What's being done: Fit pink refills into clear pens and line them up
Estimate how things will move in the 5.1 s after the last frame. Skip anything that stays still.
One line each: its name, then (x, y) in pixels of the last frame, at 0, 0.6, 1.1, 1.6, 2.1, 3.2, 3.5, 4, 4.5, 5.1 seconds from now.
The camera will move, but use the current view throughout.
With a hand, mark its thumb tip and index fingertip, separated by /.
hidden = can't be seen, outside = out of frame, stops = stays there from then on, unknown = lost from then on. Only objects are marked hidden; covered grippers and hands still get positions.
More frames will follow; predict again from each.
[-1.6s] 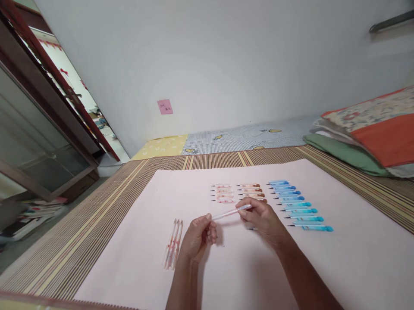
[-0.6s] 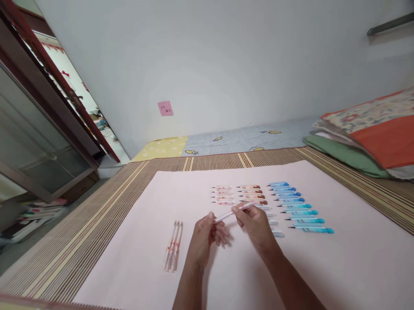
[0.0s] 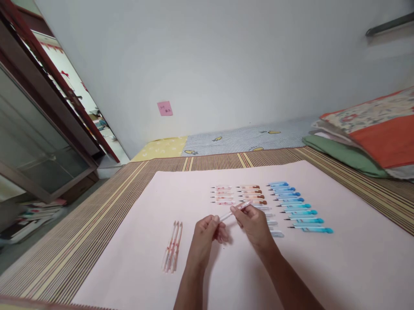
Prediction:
clear pen with pink pattern: (234, 213) (234, 213) (234, 212) (214, 217) (206, 237) (183, 247) stops
left hand: (219, 214)/(223, 226) (225, 219)/(221, 223) (221, 217)/(220, 223) (207, 218)/(203, 216) (199, 217)/(199, 210) (149, 219)/(148, 217) stops
right hand: (231, 205)/(238, 217) (229, 205)/(237, 217) (229, 205)/(237, 218) (227, 211)/(227, 211) (204, 242)/(208, 244) (186, 263)/(183, 245) (183, 274)/(178, 250) (183, 271)/(175, 257) (183, 272)/(174, 261) (185, 269)/(178, 264)

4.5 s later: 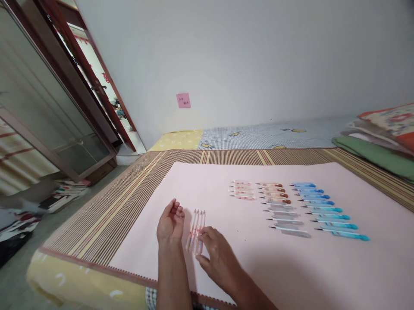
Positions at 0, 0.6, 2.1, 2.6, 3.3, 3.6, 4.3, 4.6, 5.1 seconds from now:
clear pen barrel with pink pattern: (245, 197) (245, 197) (245, 197) (245, 197) (245, 197) (245, 197) (243, 198) (243, 207) (244, 216)
thin pale pink refill: (241, 196) (241, 196) (241, 196) (241, 196) (241, 196) (241, 196) (240, 197) (240, 205) (240, 208)
left hand: (175, 203)/(174, 200) (174, 203)/(174, 201) (177, 202)/(176, 200) (176, 203)/(175, 200) (176, 204)/(175, 200) (176, 203)/(175, 200) (184, 201)/(184, 198) (184, 201)/(184, 198) (209, 196)/(209, 198)
right hand: (203, 255)/(196, 244) (205, 252)/(200, 247) (202, 256)/(199, 246) (215, 221)/(204, 204) (213, 220)/(203, 209) (223, 215)/(215, 207) (248, 203)/(242, 198) (247, 208)/(243, 208) (253, 211)/(245, 212)

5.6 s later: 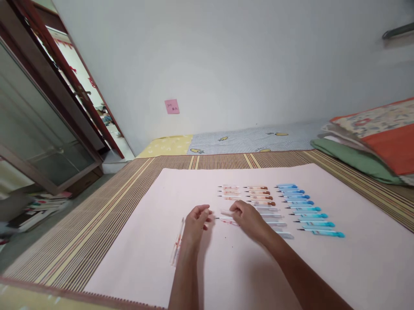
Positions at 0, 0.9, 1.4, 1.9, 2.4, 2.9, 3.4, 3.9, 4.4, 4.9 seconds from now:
thin pale pink refill: (227, 220) (230, 212) (236, 216) (224, 217) (221, 217) (222, 215) (222, 216) (220, 216) (228, 223) (230, 219)
translucent pen tip section: (211, 214) (207, 205) (225, 209) (242, 220) (242, 225) (244, 222) (243, 222) (243, 224) (234, 216) (225, 210)
left hand: (211, 209)/(209, 208) (205, 208)/(203, 204) (220, 208)/(222, 211) (238, 216)/(237, 223) (242, 218)/(238, 229) (242, 223)/(247, 224) (243, 222)/(245, 222) (244, 220)/(240, 227) (232, 212)/(231, 216) (222, 208)/(221, 207)
right hand: (236, 214)/(232, 215) (245, 215)/(242, 218) (241, 215)/(244, 217) (261, 201)/(236, 201) (259, 204)/(236, 204) (254, 205)/(235, 206) (255, 205)/(233, 205) (249, 207)/(229, 208) (242, 210)/(233, 211) (231, 218)/(231, 223)

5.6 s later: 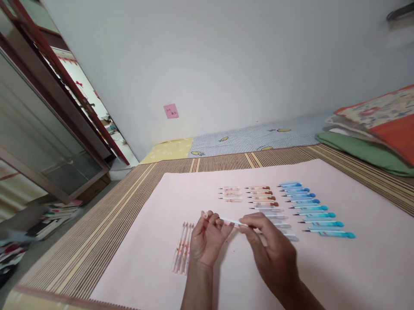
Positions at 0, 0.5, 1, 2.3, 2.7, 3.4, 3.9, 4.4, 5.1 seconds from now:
clear pen barrel with pink pattern: hidden hidden (230, 229) (230, 229) (232, 230) (234, 231) (254, 208) (259, 210) (247, 217)
thin pale pink refill: (234, 221) (233, 225) (235, 216) (231, 218) (235, 220) (206, 207) (227, 213) (232, 218) (237, 223)
translucent pen tip section: (207, 214) (211, 215) (212, 213) (219, 218) (224, 224) (202, 220) (217, 223) (220, 226) (225, 230)
left hand: (206, 213)/(205, 217) (208, 212)/(209, 218) (205, 212)/(209, 213) (222, 213)/(218, 220) (231, 222)/(226, 226) (203, 214)/(207, 217) (220, 220)/(221, 224) (223, 223)/(224, 227) (227, 223)/(230, 235)
right hand: (245, 228)/(241, 225) (249, 233)/(243, 228) (249, 221)/(246, 219) (243, 215)/(242, 221) (246, 213)/(246, 215) (239, 230)/(238, 234) (258, 205)/(256, 205) (259, 204)/(257, 205) (241, 219)/(238, 216)

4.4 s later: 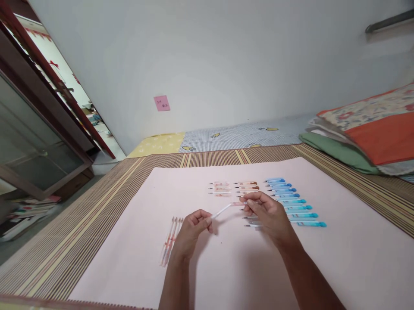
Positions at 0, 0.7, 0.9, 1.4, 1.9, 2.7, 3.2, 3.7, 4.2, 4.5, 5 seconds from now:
clear pen barrel with pink pattern: (246, 203) (235, 210) (234, 211) (238, 208) (241, 208) (234, 207) (232, 208) (231, 211) (225, 202) stops
translucent pen tip section: (210, 220) (214, 223) (213, 223) (216, 217) (220, 218) (217, 216) (216, 218) (215, 220) (207, 213) (207, 214) (211, 215)
left hand: (213, 217)/(213, 221) (216, 217)/(219, 228) (219, 221)/(218, 224) (218, 215)/(218, 221) (223, 216)/(221, 222) (220, 213)/(219, 220) (224, 216)/(221, 216) (226, 216)/(226, 216) (214, 209)/(212, 212) (214, 210)/(213, 213) (220, 210)/(216, 212)
right hand: (247, 198)/(245, 199) (230, 213)/(227, 210) (226, 213)/(225, 212) (227, 212)/(222, 208) (228, 212)/(224, 211) (230, 209)/(224, 205) (231, 205)/(230, 213) (231, 205)/(226, 210) (240, 200)/(239, 190) (241, 203)/(239, 193) (242, 202)/(242, 189)

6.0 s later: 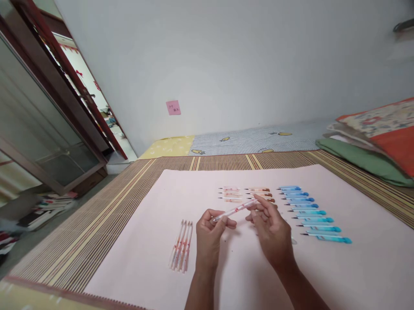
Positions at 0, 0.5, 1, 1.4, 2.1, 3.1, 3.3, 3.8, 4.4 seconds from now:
clear pen barrel with pink pattern: (238, 208) (229, 209) (226, 208) (225, 211) (222, 210) (225, 210) (222, 211) (212, 234) (206, 245)
translucent pen tip section: (219, 218) (209, 214) (206, 212) (204, 211) (203, 211) (205, 212) (202, 211) (200, 222) (203, 228)
left hand: (228, 214)/(225, 215) (216, 210)/(216, 212) (211, 208)/(211, 214) (206, 207)/(206, 216) (208, 208)/(207, 214) (210, 209)/(210, 215) (206, 208)/(206, 215) (210, 223)/(202, 234) (157, 209)/(160, 214)
right hand: (254, 210)/(256, 196) (249, 212)/(248, 201) (241, 217)/(240, 203) (244, 213)/(242, 202) (240, 215)/(237, 206) (241, 214)/(239, 207) (239, 216)/(237, 210) (222, 242)/(218, 236) (202, 242)/(204, 223)

